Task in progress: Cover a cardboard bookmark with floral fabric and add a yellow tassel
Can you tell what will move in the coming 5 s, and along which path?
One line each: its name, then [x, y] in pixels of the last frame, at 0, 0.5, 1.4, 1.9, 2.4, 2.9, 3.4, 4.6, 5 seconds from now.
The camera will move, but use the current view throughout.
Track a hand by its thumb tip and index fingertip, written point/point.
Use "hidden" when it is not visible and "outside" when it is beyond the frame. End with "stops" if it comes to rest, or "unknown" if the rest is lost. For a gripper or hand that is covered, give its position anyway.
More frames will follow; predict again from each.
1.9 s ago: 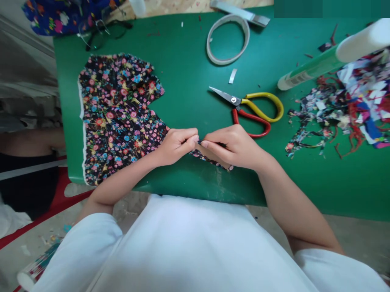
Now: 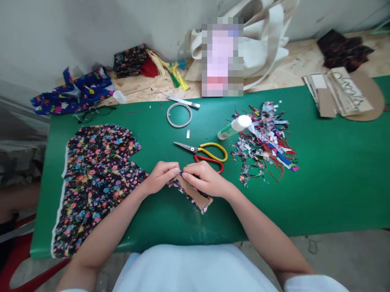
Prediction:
cardboard bookmark wrapped in floral fabric: [191, 191] [192, 192] [190, 192] [187, 193] [188, 184] [184, 162] [183, 169] [179, 178] [180, 178]
left hand: [181, 168]/[171, 180] [180, 168]/[168, 181] [180, 168]/[172, 179] [183, 169]/[171, 182] [178, 162]/[173, 175] [166, 160]/[168, 170] [165, 156]/[170, 172] [176, 161]/[173, 172] [177, 162]/[178, 170]
right hand: [181, 174]/[195, 182] [182, 173]/[197, 182] [184, 163]/[194, 175] [185, 164]/[194, 176] [185, 157]/[192, 169] [190, 155]/[197, 163] [187, 162]/[189, 168] [182, 166]/[190, 174] [181, 166]/[191, 174]

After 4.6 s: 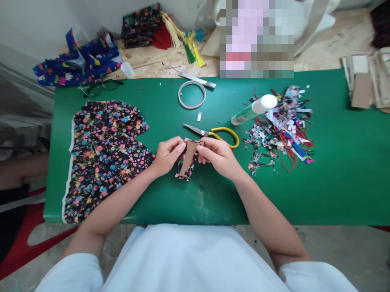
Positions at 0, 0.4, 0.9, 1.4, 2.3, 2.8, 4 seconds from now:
cardboard bookmark wrapped in floral fabric: [188, 160] [189, 160] [181, 146] [178, 141] [174, 139] [174, 144] [176, 145]
green and white glue tube: [252, 110] [252, 110] [252, 110] [237, 122] [204, 147] [209, 150] [213, 150]
left hand: [187, 142]/[181, 154] [188, 143]/[187, 153] [175, 128]/[185, 123] [172, 132]/[178, 125] [171, 132]/[175, 126] [178, 138]/[183, 132] [177, 142]/[182, 132]
right hand: [193, 147]/[200, 156] [192, 147]/[201, 156] [232, 119]/[272, 111] unknown

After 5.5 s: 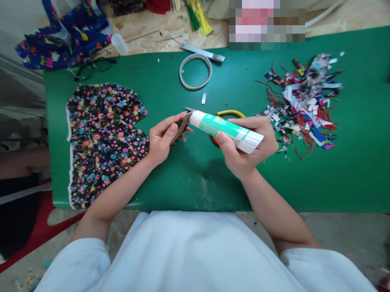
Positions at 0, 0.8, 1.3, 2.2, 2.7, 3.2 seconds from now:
cardboard bookmark wrapped in floral fabric: [181, 128] [181, 125] [179, 136] [180, 135] [183, 126] [183, 127]
green and white glue tube: [225, 131] [227, 135] [213, 142] [217, 143] [220, 137] [219, 137]
left hand: [173, 126]/[183, 115] [171, 118]/[184, 108] [177, 125]/[186, 115] [177, 130]/[188, 117] stops
right hand: [217, 132]/[226, 124] [217, 139]/[228, 126] [201, 152]/[214, 132] [208, 150]/[220, 132] [208, 143]/[222, 131] [206, 142]/[220, 133]

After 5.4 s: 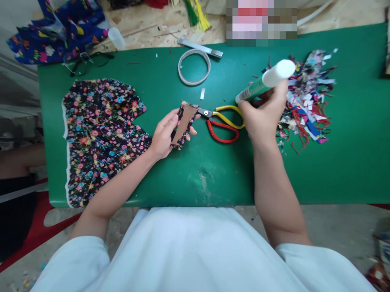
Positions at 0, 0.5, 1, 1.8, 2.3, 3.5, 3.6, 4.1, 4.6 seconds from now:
cardboard bookmark wrapped in floral fabric: [184, 125] [189, 126] [197, 134] [215, 142] [215, 143] [208, 151] [208, 153] [205, 156] [208, 157]
left hand: [180, 110]/[191, 108] [184, 118]/[191, 110] [185, 118]/[187, 111] [187, 133]/[193, 132] [182, 125]/[182, 113] [193, 125]/[182, 142] [191, 124]/[181, 143] [192, 130]/[181, 146] [190, 134]/[187, 135]
right hand: [241, 96]/[265, 82] [194, 129]/[202, 137] [196, 131]/[204, 141] [202, 133]/[212, 141] [202, 136]/[218, 141] [197, 149]/[206, 155] [196, 150]/[207, 157] [196, 154]/[207, 162] [200, 153]/[208, 161]

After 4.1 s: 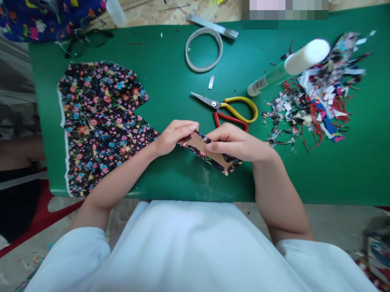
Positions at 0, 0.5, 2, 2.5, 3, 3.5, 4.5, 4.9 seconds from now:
cardboard bookmark wrapped in floral fabric: [211, 152] [214, 152] [209, 152] [211, 148] [200, 141] [198, 144] [202, 149] [204, 150]
left hand: [199, 122]/[185, 139] [196, 127]/[193, 127] [199, 122]/[185, 141] [203, 125]/[185, 137] [190, 113]/[185, 128] [195, 118]/[185, 129] [200, 125]/[185, 136] [204, 127]/[187, 137]
right hand: [201, 149]/[213, 157] [205, 148]/[213, 157] [201, 146]/[221, 151] [200, 142]/[217, 148] [194, 138]/[204, 143] [194, 139]/[201, 143] [195, 145]/[211, 148] [195, 146]/[209, 149]

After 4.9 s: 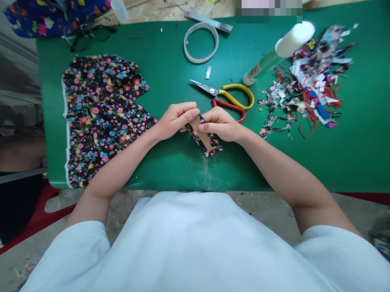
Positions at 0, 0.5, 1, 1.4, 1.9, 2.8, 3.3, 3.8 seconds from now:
cardboard bookmark wrapped in floral fabric: [203, 134] [209, 126] [195, 106] [188, 110] [176, 118] [172, 129] stops
scissors with red and yellow handles: [222, 97] [222, 97] [222, 97] [224, 97] [233, 95] [224, 109] stops
left hand: [203, 107]/[187, 122] [199, 101]/[185, 118] [189, 98]/[194, 98] [184, 88]/[182, 77] [186, 94]/[188, 96] [197, 113]/[194, 111] [196, 114]/[193, 111] [193, 115]/[195, 111]
right hand: [194, 129]/[208, 134] [198, 118]/[203, 125] [204, 100]/[208, 111] [227, 106]/[228, 95] [211, 109]/[235, 97] [210, 116]/[218, 102] [212, 112]/[222, 99] [213, 115]/[224, 100]

